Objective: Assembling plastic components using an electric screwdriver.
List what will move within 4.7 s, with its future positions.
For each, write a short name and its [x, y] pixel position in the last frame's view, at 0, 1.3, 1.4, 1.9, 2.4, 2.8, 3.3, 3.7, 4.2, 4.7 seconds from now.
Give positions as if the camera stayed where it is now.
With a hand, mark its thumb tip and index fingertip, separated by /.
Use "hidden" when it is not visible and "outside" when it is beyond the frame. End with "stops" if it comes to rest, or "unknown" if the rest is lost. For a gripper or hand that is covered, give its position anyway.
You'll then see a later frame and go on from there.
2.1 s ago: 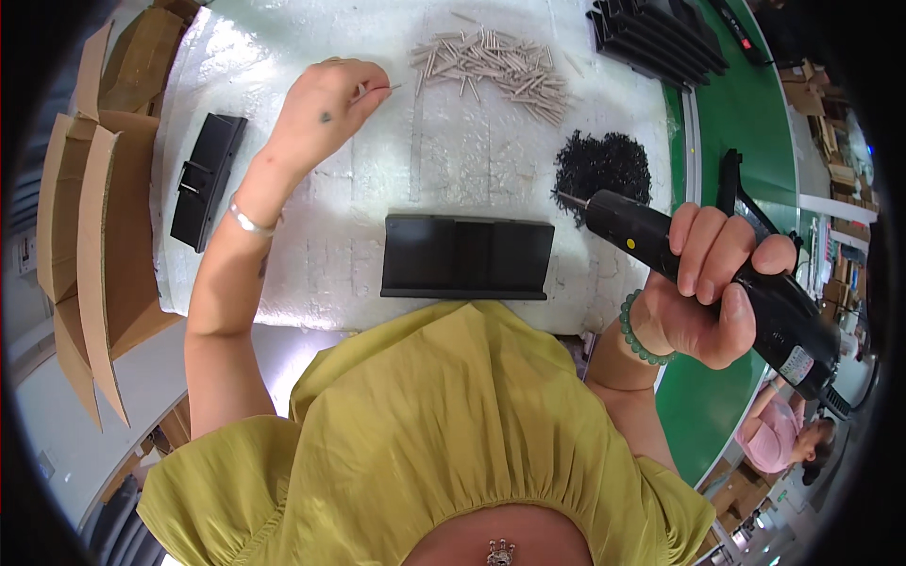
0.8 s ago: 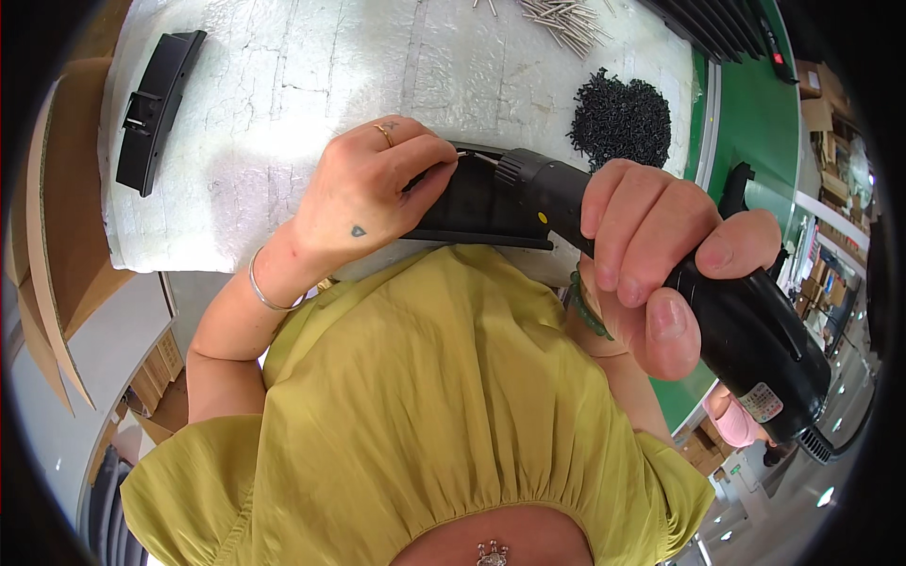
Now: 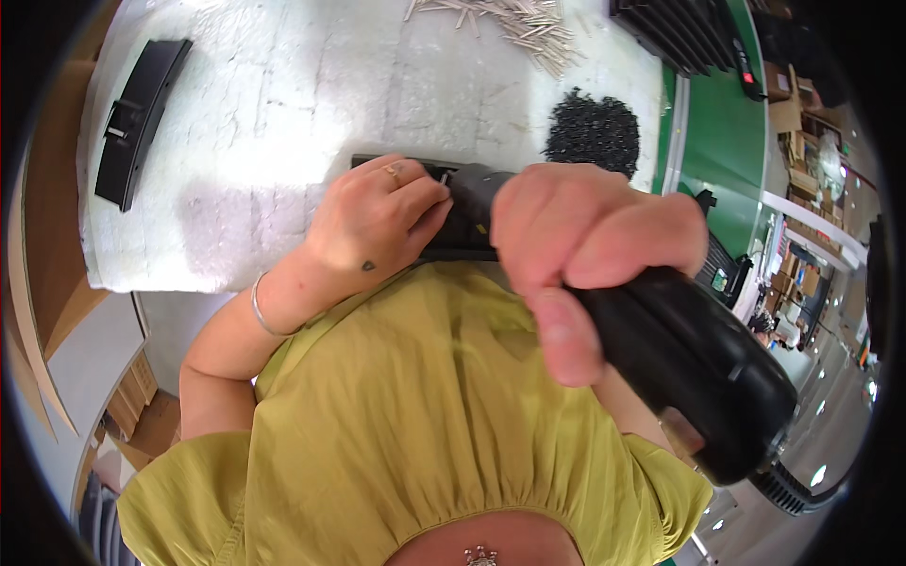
black electric screwdriver: [637, 311] [738, 227] [747, 234] [748, 255] [730, 270] [727, 262] [709, 284] [673, 290] [649, 284] [632, 315]
silver metal pin: hidden hidden hidden hidden hidden [421, 9] [444, 111] [458, 176] [455, 174] [465, 182]
left hand: [441, 204]/[435, 201] [541, 127]/[561, 108] [552, 127]/[573, 112] [565, 135]/[566, 123] [525, 142]/[538, 131] [395, 7]/[412, 1] [429, 118]/[431, 109] [433, 182]/[440, 176] [433, 182]/[435, 177] [447, 193]/[441, 194]
right hand: [515, 315]/[592, 258] [773, 239]/[800, 203] [780, 262]/[809, 233] [776, 281]/[811, 248] [742, 304]/[783, 272] [745, 286]/[787, 246] [727, 324]/[769, 283] [662, 325]/[712, 278] [623, 309]/[680, 260] [546, 292]/[616, 250]

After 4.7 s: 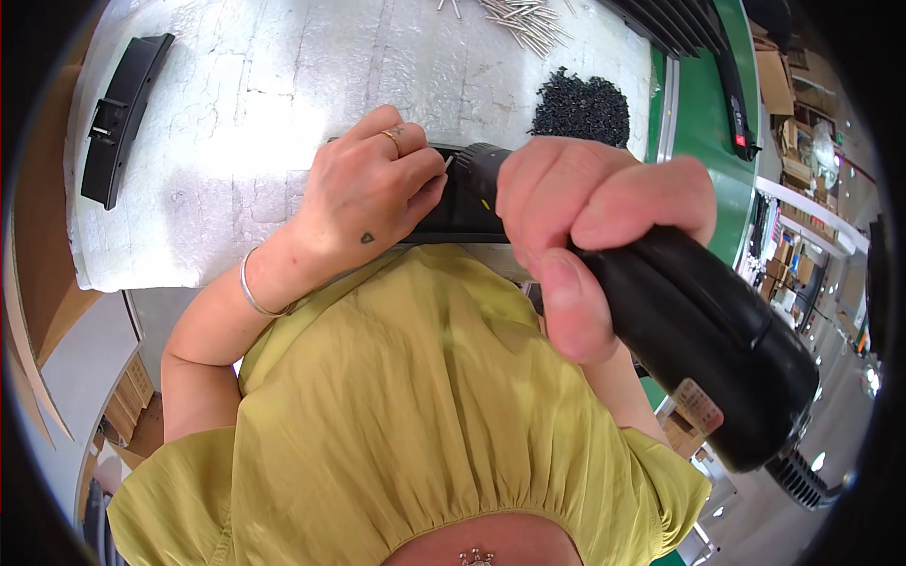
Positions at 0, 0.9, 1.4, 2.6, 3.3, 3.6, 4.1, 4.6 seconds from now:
black electric screwdriver: [630, 283] [707, 189] [714, 200] [728, 257] [644, 259] [617, 254] [601, 246] [562, 256]
black rectangular plastic panel: [442, 205] [426, 193] [412, 203] stops
silver metal pin: hidden hidden hidden outside [392, 161] [389, 162] [391, 163] [403, 170]
left hand: [430, 175]/[425, 176] [408, 162]/[419, 142] [506, 132]/[515, 109] [447, 3]/[439, 4] [365, 174]/[373, 163] [367, 177]/[372, 168] [370, 176]/[372, 172] [392, 192]/[392, 190]
right hand: [532, 261]/[608, 211] [701, 156]/[719, 129] [714, 177]/[739, 146] [736, 275]/[784, 237] [629, 312]/[695, 242] [605, 293]/[665, 224] [585, 288]/[639, 213] [470, 255]/[534, 183]

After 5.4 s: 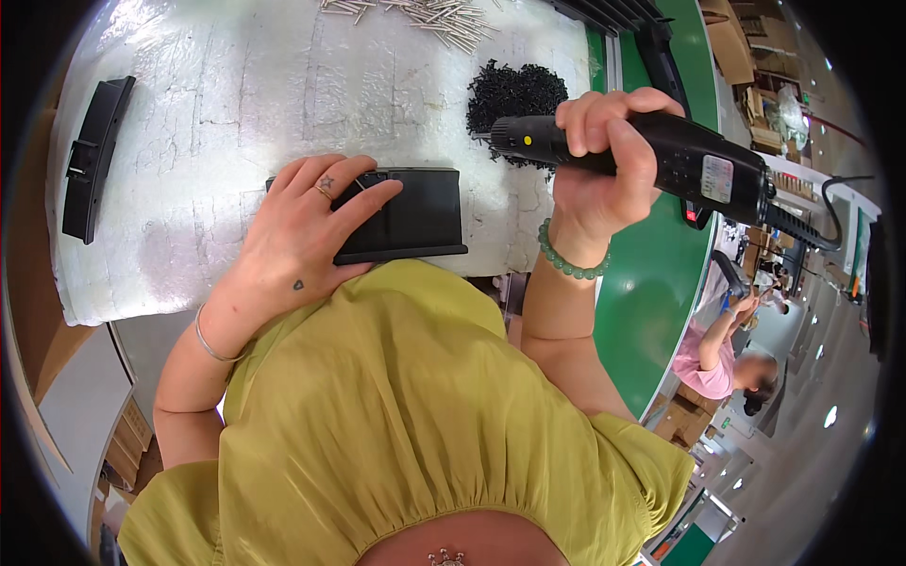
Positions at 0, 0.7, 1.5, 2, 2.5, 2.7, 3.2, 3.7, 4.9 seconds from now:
black electric screwdriver: [637, 149] [700, 209] [681, 206] [682, 220] [631, 211] [623, 227] [582, 243] [547, 224] [613, 211]
silver metal pin: hidden hidden hidden [359, 22] [336, 77] [358, 121] [371, 180] stops
left hand: [355, 259]/[390, 183] [490, 134]/[500, 118] [480, 89]/[480, 52] [334, 29]/[327, 25] [329, 83]/[329, 87] [345, 125]/[344, 120] [356, 185]/[359, 179] [360, 187]/[358, 181] [233, 212]/[229, 193]
right hand: [621, 124]/[641, 92] [720, 216]/[749, 173] [711, 228]/[745, 187] [704, 232]/[737, 185] [668, 250]/[709, 185] [663, 275]/[701, 216] [585, 288]/[626, 216] [536, 260]/[574, 181] [667, 259]/[696, 206]

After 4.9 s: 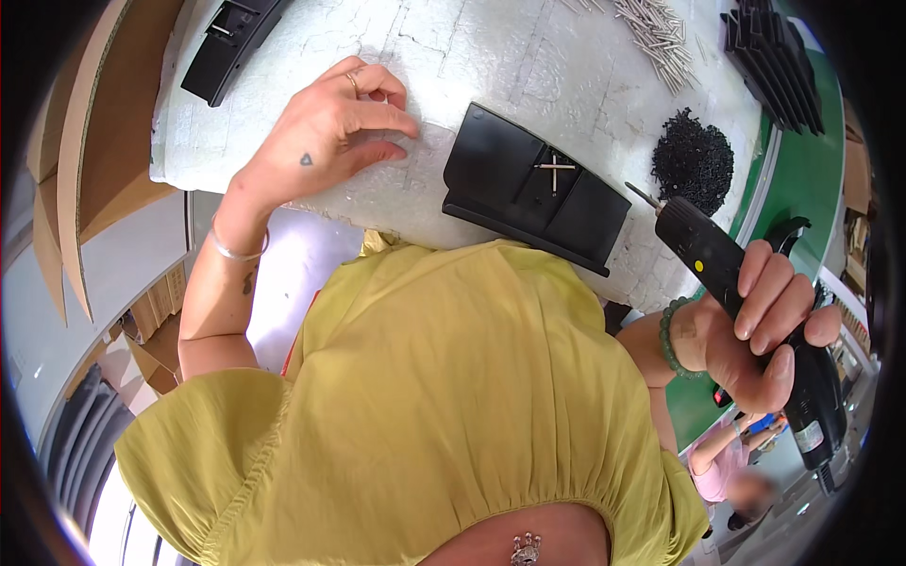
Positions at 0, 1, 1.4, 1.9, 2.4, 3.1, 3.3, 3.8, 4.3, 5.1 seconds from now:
black electric screwdriver: [757, 308] [770, 337] [772, 323] [779, 370] [760, 388] [762, 379] [765, 357] [771, 309] [778, 392] [779, 363]
black rectangular plastic panel: [535, 188] outside outside [228, 17] stops
black plastic panel with rounded corners: hidden [777, 45] [777, 45] [777, 45] [781, 53] outside [523, 90] [554, 189] [539, 195] [539, 195]
left hand: [402, 136]/[406, 116] outside [269, 38]/outside [682, 15]/outside unknown
right hand: [775, 365]/[810, 337] [782, 365]/[805, 344] [783, 348]/[806, 326] [777, 365]/[793, 342] [759, 374]/[772, 362] [765, 375]/[786, 367] [768, 345]/[790, 333] [762, 284]/[788, 268] [770, 447]/[807, 427] [775, 396]/[810, 375]

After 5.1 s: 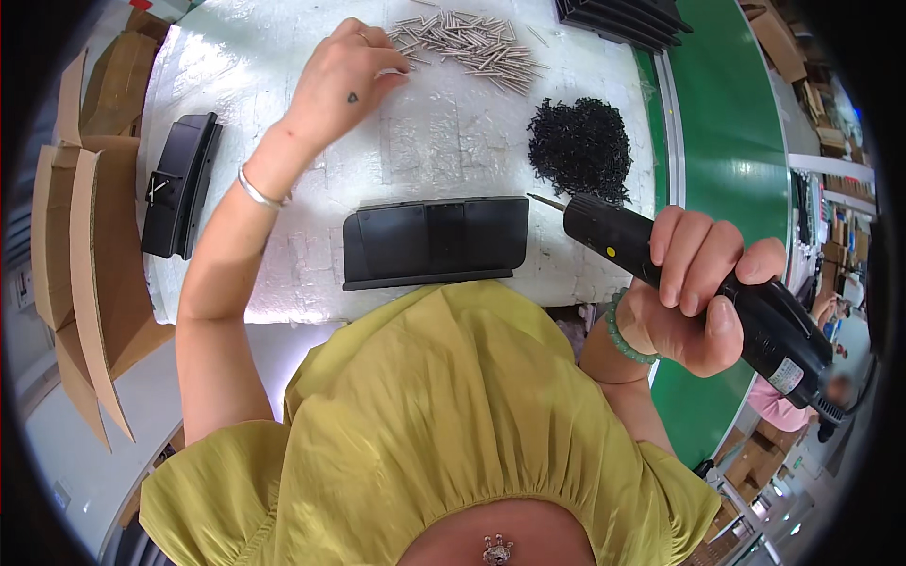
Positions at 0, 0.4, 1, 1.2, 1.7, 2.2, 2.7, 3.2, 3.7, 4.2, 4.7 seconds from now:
black electric screwdriver: [701, 283] [661, 282] [559, 255] [552, 251] [505, 269] [621, 177] [656, 123] [680, 144] [715, 187] [693, 213] [662, 202]
silver metal pin: [411, 71] [412, 135] [428, 209] [430, 209] [435, 214] [434, 226] stops
left hand: [404, 80]/[408, 68] [400, 144]/[404, 131] [413, 223]/[417, 212] [416, 223]/[420, 212] [428, 232]/[428, 226] [435, 247]/[427, 242] [436, 214]/[430, 207] [498, 148]/[504, 134] [542, 139]/[533, 118] [530, 167]/[525, 144] [295, 111]/[293, 104]
right hand: [717, 319]/[750, 271] [687, 326]/[729, 269] [559, 287]/[586, 214] [550, 279]/[573, 208] [438, 295]/[484, 240] [603, 183]/[636, 122] [635, 92]/[650, 66] [680, 123]/[695, 83] [749, 200]/[775, 146] [726, 263]/[752, 215] [705, 237]/[720, 174]

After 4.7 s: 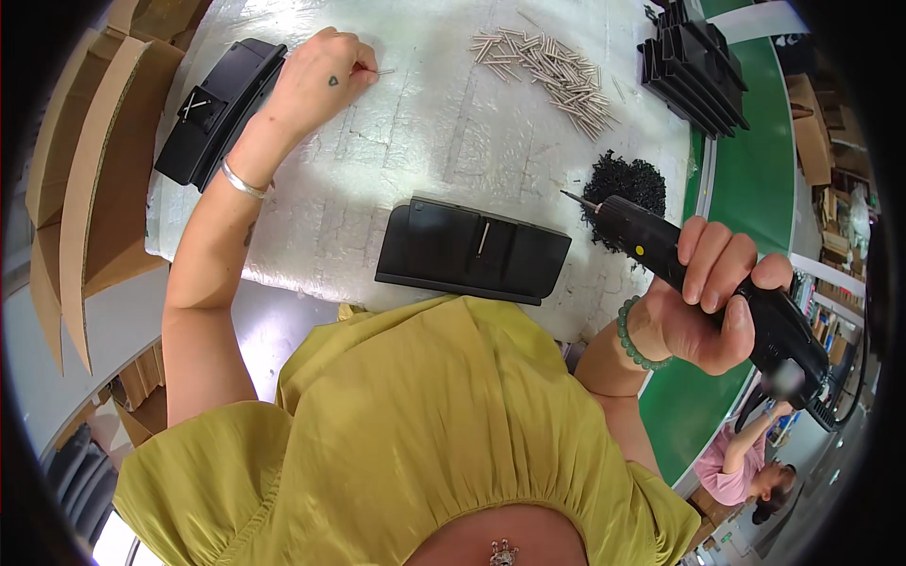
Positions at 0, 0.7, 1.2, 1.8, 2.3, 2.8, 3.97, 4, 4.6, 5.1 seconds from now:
black electric screwdriver: [715, 283] [662, 314] [645, 310] [635, 316] [703, 205] [729, 302] [708, 310] [710, 310] [705, 314] [629, 265]
black plastic panel with rounded corners: [474, 252] [474, 252] [474, 252] [474, 252] [492, 263] [469, 235] stops
silver metal pin: [384, 72] [507, 223] [508, 223] [503, 226] [505, 247] hidden hidden hidden hidden hidden
silver metal pin: hidden hidden hidden hidden hidden hidden hidden hidden [501, 84] [452, 195]
left hand: [370, 73]/[370, 65] [482, 229]/[489, 224] [484, 230]/[491, 225] [483, 239]/[485, 235] [455, 294]/[494, 239] [516, 197]/[536, 175] [553, 174]/[562, 158] [541, 142]/[549, 126] [484, 100]/[486, 87] [433, 202]/[436, 197]
right hand: [737, 318]/[764, 277] [652, 343]/[692, 296] [621, 329]/[668, 291] [577, 301]/[626, 261] [701, 181]/[713, 157] [747, 337]/[786, 293] [717, 356]/[753, 318] [716, 346]/[749, 308] [714, 346]/[754, 310] [614, 298]/[653, 237]

